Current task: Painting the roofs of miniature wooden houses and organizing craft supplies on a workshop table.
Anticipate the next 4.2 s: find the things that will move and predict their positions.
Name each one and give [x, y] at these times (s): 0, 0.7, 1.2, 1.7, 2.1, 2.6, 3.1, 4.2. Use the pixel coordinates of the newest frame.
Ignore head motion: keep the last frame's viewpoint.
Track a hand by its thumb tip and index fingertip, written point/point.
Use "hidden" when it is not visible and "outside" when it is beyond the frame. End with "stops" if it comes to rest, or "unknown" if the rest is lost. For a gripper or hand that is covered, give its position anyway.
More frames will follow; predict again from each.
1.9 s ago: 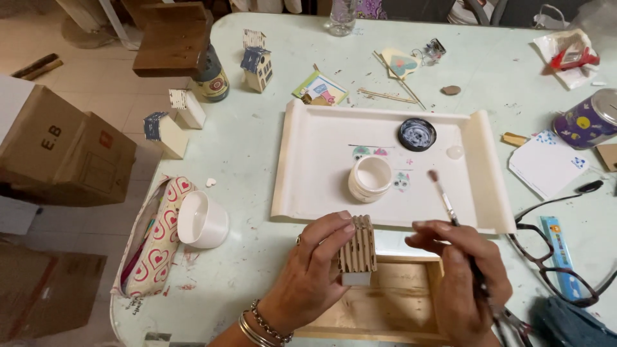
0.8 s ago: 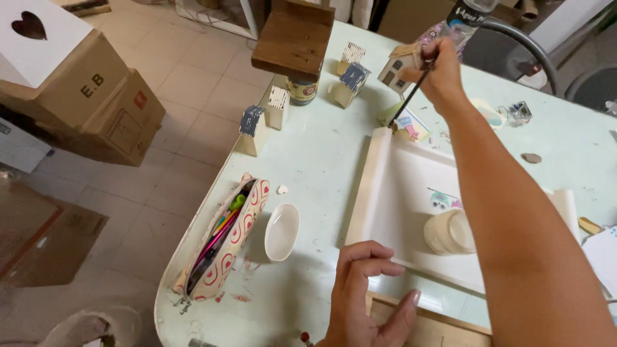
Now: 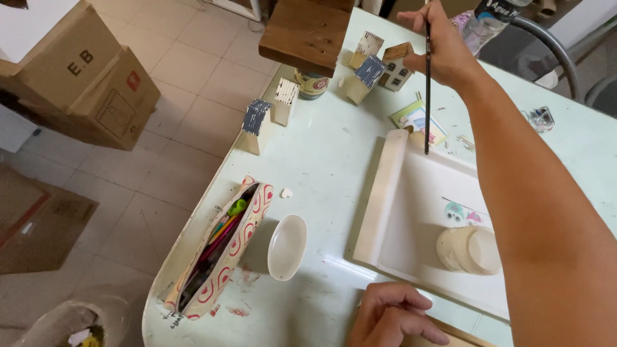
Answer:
black-handled paintbrush: [428, 77] [395, 91] outside outside outside outside outside outside
miniature house with blue roof and round window: [364, 79] [362, 80] [433, 331] [423, 328] [418, 325] [430, 336] [427, 333] [425, 330]
left hand: [430, 328]/[445, 344] [432, 332]/[427, 326] outside/[467, 308] outside/[443, 323] outside/[428, 327] outside/[446, 340] outside/[446, 336] outside/[443, 335]
right hand: [409, 59]/[420, 32] [383, 78]/[378, 57] outside/[545, 336] outside outside outside outside outside

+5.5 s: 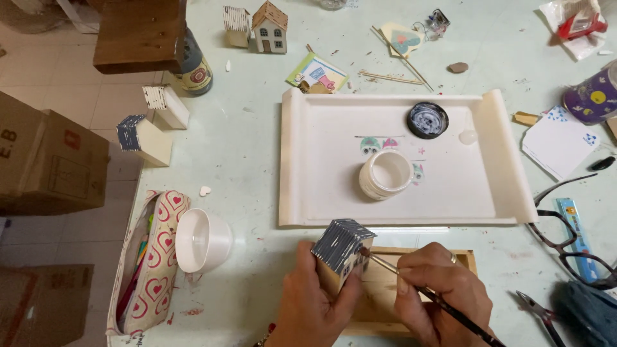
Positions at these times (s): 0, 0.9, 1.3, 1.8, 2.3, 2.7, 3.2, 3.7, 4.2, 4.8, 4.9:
black-handled paintbrush: [439, 301] [438, 301] [450, 299] [480, 286] [499, 300] [463, 309] [463, 301] [439, 314] [454, 303] [481, 305] [476, 294]
miniature house with blue roof and round window: [342, 255] [343, 256] [342, 259] [340, 257] [339, 238] [343, 238] [347, 243] [351, 242] stops
left hand: [359, 273]/[329, 263] [363, 272]/[333, 263] [354, 271]/[346, 245] [346, 267]/[339, 237] [325, 249]/[341, 223] [324, 241]/[347, 230] [328, 246]/[349, 230] [333, 246]/[352, 235] [338, 251]/[356, 238] stops
right hand: [401, 283]/[410, 277] [401, 284]/[409, 278] [412, 275]/[416, 271] [443, 269]/[445, 267] [479, 293]/[486, 282] [440, 301]/[441, 291] [434, 288]/[440, 281] [409, 300]/[413, 291] [419, 290]/[418, 283] [430, 295]/[424, 290] [434, 278]/[429, 269]

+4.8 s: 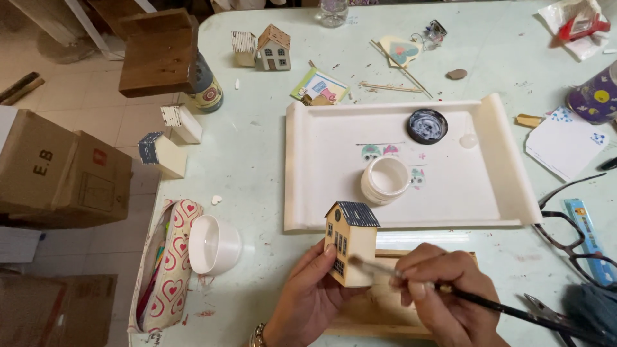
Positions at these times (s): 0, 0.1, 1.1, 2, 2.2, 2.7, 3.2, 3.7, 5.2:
black-handled paintbrush: [463, 295] [459, 285] [474, 310] [448, 302] [439, 316] [445, 309] [435, 303] [445, 301] [399, 308]
miniature house with blue roof and round window: [351, 244] [352, 245] [347, 242] [345, 236] [343, 235] [342, 235] [340, 234] [326, 239] [331, 247]
left hand: [334, 248]/[355, 238] [334, 249]/[354, 240] [328, 246]/[350, 240] [327, 242]/[348, 233] [326, 239]/[345, 236] [324, 240]/[348, 231] [323, 241]/[341, 227] [329, 256]/[306, 242] [335, 258]/[316, 260]
right hand: [416, 287]/[411, 282] [420, 271]/[416, 263] [426, 297]/[419, 298] [405, 289]/[400, 283] [397, 309]/[392, 299] [408, 297]/[406, 291] [400, 293]/[396, 286] [438, 304]/[432, 284] [394, 302]/[387, 284]

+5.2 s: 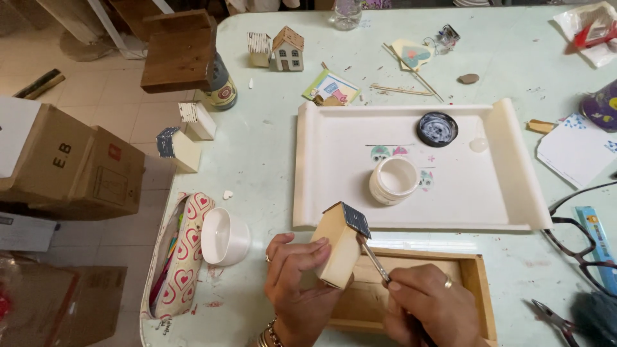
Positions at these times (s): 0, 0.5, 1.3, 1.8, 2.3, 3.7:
black-handled paintbrush: [405, 308] [408, 311] [426, 306] [430, 311] [403, 315] [375, 130]
miniature house with blue roof and round window: [339, 244] [339, 243] [341, 246] [339, 245] [336, 244] [277, 110]
left hand: [343, 255]/[325, 255] [357, 254]/[321, 255] [346, 257]/[319, 260] [339, 258]/[316, 262] [346, 261]/[317, 260] [287, 246]/[266, 209]
right hand: [400, 302]/[393, 284] [391, 303]/[396, 297] [408, 300]/[411, 288] [411, 301]/[418, 293] [387, 320]/[390, 314] [306, 126]/[326, 72]

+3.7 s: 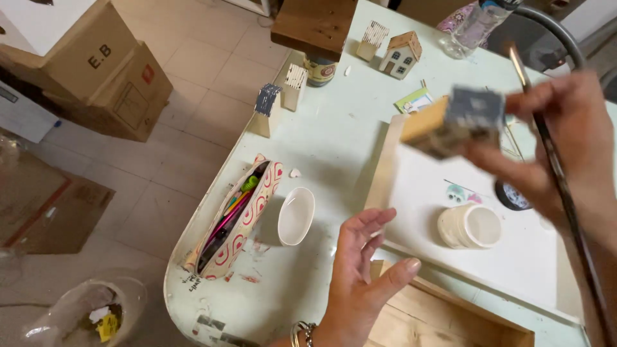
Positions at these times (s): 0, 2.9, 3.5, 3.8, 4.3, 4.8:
black-handled paintbrush: [561, 188] [388, 52] [554, 192] [568, 254] outside outside
miniature house with blue roof and round window: [453, 123] [364, 11] [372, 1] stops
dark wooden key holder with hooks: [313, 24] [313, 24] [315, 11] [331, 39] [410, 204] [471, 197]
left hand: [415, 267]/[383, 215] [312, 202]/[306, 185] [314, 5]/[310, 22] [375, 79]/[324, 36] [478, 277]/[436, 192] [529, 263]/[484, 178]
right hand: [464, 150]/[524, 108] [372, 28]/[376, 9] [509, 210]/[514, 185] [562, 278]/[520, 256] [528, 301]/[507, 263] outside/[580, 265]

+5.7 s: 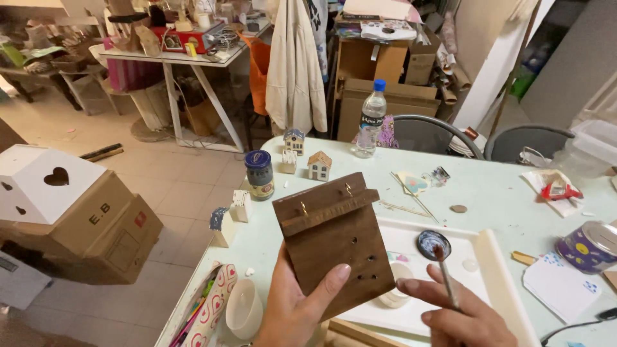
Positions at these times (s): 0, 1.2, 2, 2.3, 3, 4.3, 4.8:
black-handled paintbrush: [453, 299] [447, 326] [535, 311] [477, 343] hidden [473, 299] [446, 277]
dark wooden key holder with hooks: [334, 246] [383, 260] [383, 271] [374, 267] [374, 268] [376, 282] [367, 264]
left hand: [343, 266]/[320, 224] [380, 282]/[363, 263] [365, 287]/[363, 278] [375, 282]/[358, 274] [363, 278]/[349, 280] [380, 312]/[358, 329] [367, 284]/[358, 234]
right hand: [439, 328]/[426, 324] [437, 329]/[440, 315] [487, 283]/[488, 279] outside/[457, 329] unknown

